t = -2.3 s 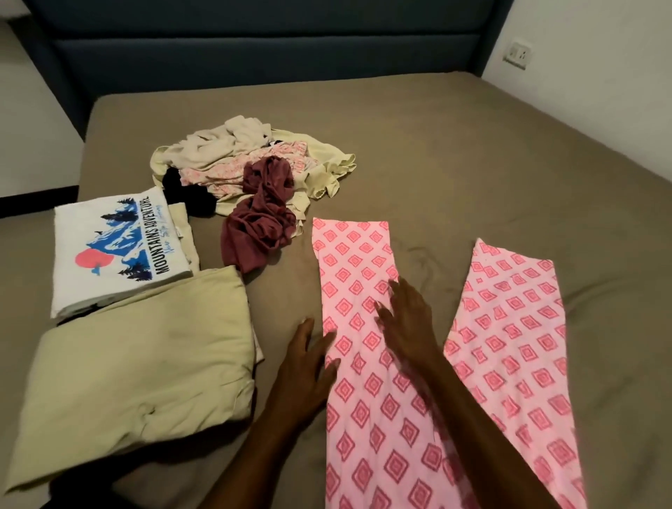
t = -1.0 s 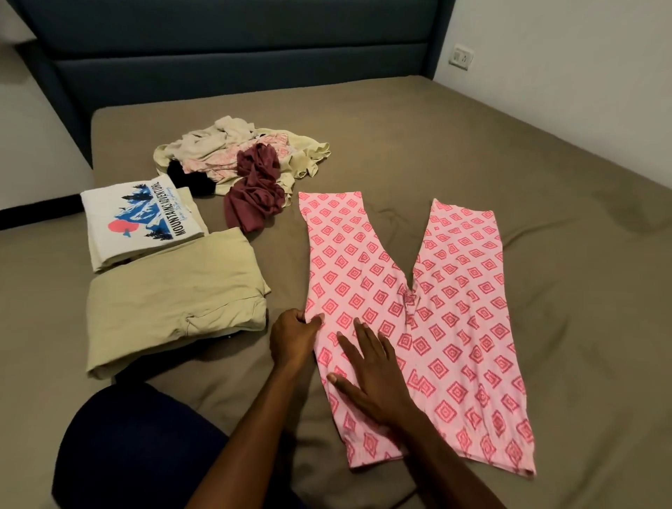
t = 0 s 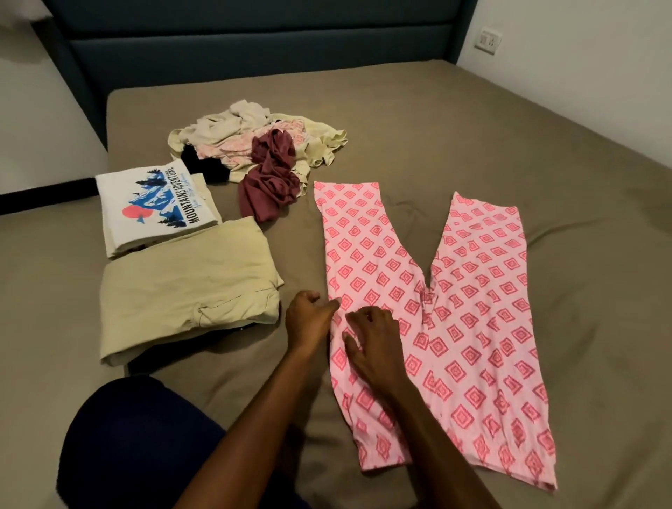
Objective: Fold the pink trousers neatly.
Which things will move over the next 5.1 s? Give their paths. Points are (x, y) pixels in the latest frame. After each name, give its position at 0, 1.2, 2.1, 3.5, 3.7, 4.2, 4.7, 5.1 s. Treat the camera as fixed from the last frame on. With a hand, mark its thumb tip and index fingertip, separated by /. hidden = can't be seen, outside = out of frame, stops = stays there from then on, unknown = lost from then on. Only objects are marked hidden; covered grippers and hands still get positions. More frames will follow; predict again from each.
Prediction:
pink diamond-patterned trousers: (428, 313) (424, 303) (428, 321) (482, 310) (479, 323) (486, 327) stops
left hand: (340, 299)/(325, 297) (328, 271)/(314, 281) (335, 354)/(322, 363) (531, 375)/(518, 340) (458, 371)/(439, 371) (525, 475)/(466, 373) (471, 478)/(463, 428) (479, 471)/(456, 426)
right hand: (346, 333)/(348, 320) (321, 325)/(327, 294) (351, 455)/(359, 424) (537, 450)/(544, 459) (556, 455)/(554, 456) (552, 454)/(549, 457) (555, 449)/(554, 459) (547, 454)/(552, 465)

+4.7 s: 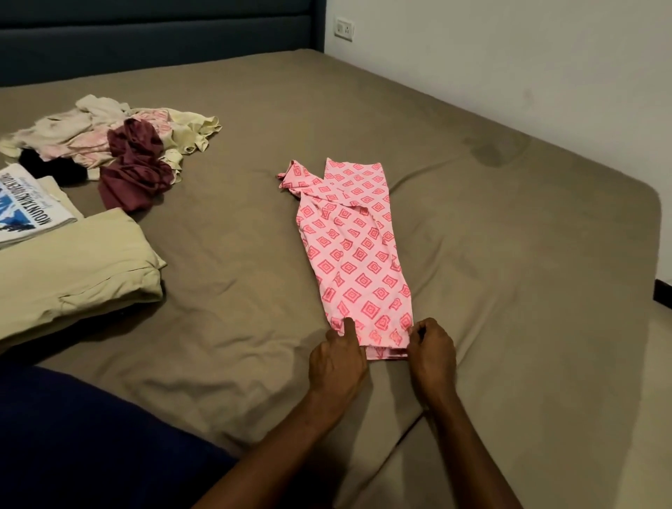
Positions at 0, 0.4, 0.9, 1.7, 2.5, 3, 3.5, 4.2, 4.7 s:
pink diamond-patterned trousers: (353, 256) (354, 259) (351, 251) (343, 256) (344, 235) (345, 231) (343, 240) stops
left hand: (360, 374)/(348, 339) (358, 362)/(340, 338) (369, 334)/(370, 322) (304, 182)/(289, 185) (365, 152)/(360, 160) (369, 141)/(369, 156) (341, 163)/(335, 164) (346, 153)/(338, 164) (343, 151)/(334, 163)
right hand: (415, 330)/(415, 338) (411, 336)/(415, 343) (391, 322)/(394, 319) (363, 208)/(365, 203) (384, 203)/(390, 208) (386, 200)/(390, 210) (382, 198)/(385, 202) stops

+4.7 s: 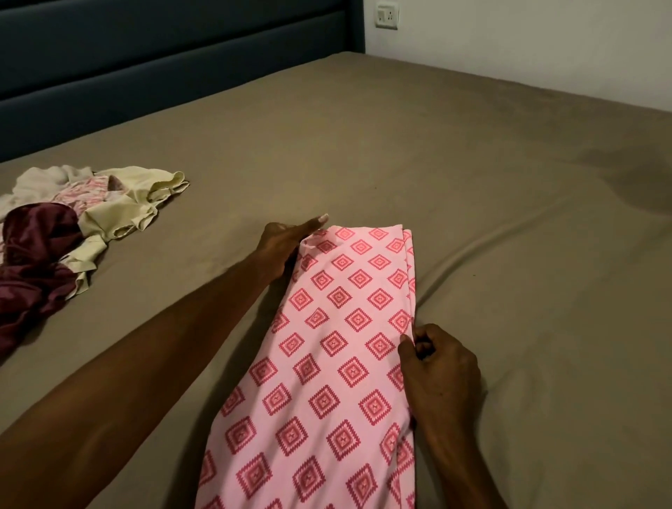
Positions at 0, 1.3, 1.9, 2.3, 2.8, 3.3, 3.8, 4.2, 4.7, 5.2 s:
pink diamond-patterned trousers: (313, 409) (320, 413) (321, 418) (321, 453) (310, 489) (310, 489) outside outside outside outside
left hand: (328, 223)/(320, 240) (404, 232)/(386, 234) (396, 264)/(390, 258) (247, 404)/(227, 363) outside outside outside outside outside outside
right hand: (399, 333)/(405, 340) (400, 332)/(406, 349) (402, 326)/(409, 353) (428, 342)/(411, 350) (397, 450)/(409, 450) outside outside outside outside outside

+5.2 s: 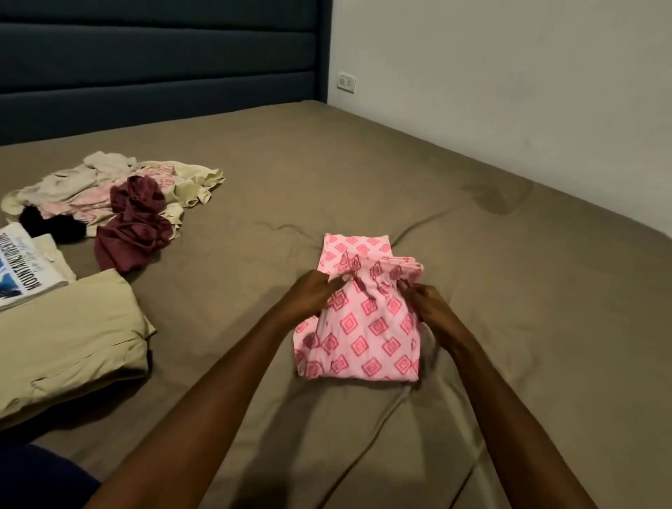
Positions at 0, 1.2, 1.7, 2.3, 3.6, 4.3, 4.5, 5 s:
pink diamond-patterned trousers: (362, 320) (347, 307) (337, 325) (333, 349) (343, 298) (329, 300) (313, 331) (301, 350)
left hand: (349, 275)/(345, 293) (293, 365)/(294, 357) (265, 392)/(267, 384) (246, 414)/(247, 408) (297, 302)/(300, 306) (306, 296)/(311, 283) (280, 337)/(288, 325) (261, 364)/(268, 343)
right hand: (400, 285)/(391, 297) (396, 368)/(393, 354) (395, 391)/(400, 387) (412, 390)/(401, 386) (389, 303)/(381, 301) (361, 300)/(359, 306) (351, 321)/(353, 320) (336, 318)/(342, 309)

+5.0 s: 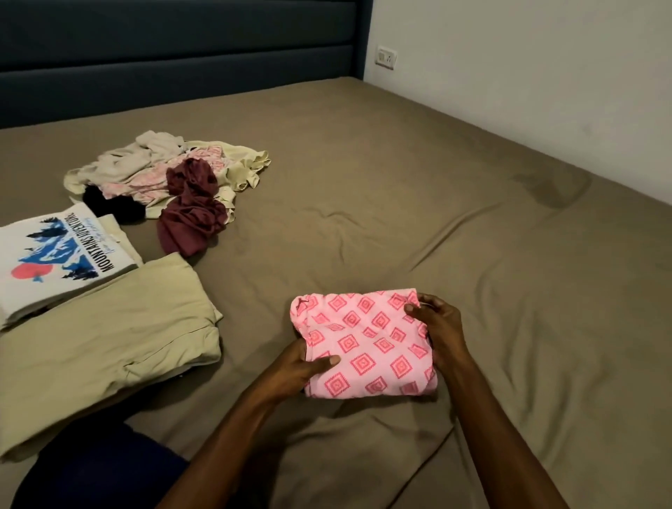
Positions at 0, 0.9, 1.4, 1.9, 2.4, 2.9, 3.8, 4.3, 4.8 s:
pink diamond-patterned trousers: (366, 344) (350, 366) (355, 365) (356, 365) (357, 367) (350, 366) (103, 339) (85, 331) (100, 336)
left hand: (336, 358)/(340, 337) (319, 360)/(308, 367) (335, 349)/(312, 312) (315, 367)/(299, 372) (334, 393)/(326, 377) (320, 375)/(314, 353) (47, 359)/(44, 348) (41, 325)/outside (93, 308)/(66, 305)
right hand: (403, 315)/(408, 306) (387, 354)/(393, 321) (383, 334)/(395, 308) (420, 361)/(419, 361) (394, 354)/(397, 360) (381, 345)/(378, 342) (166, 307)/(163, 293) (125, 289)/(147, 259) (133, 284)/(148, 257)

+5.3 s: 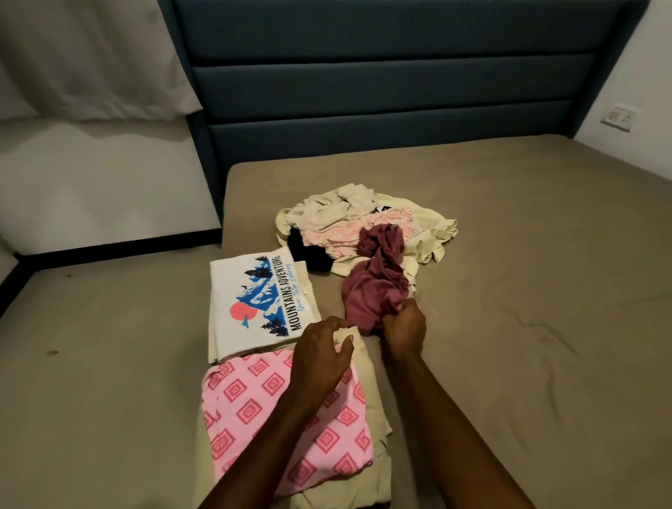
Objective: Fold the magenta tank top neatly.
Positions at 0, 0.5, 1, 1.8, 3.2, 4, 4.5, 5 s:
magenta tank top: (376, 278) (439, 336) (471, 403) (462, 421) (494, 462) (498, 416) (514, 425) (553, 320)
left hand: (351, 338)/(347, 326) (481, 387)/(433, 341) outside/(461, 459) outside outside (624, 244)/(579, 276) (564, 313)/(489, 301) (437, 151)/(410, 172)
right hand: (392, 320)/(398, 310) (504, 440)/(503, 430) outside outside outside outside outside outside

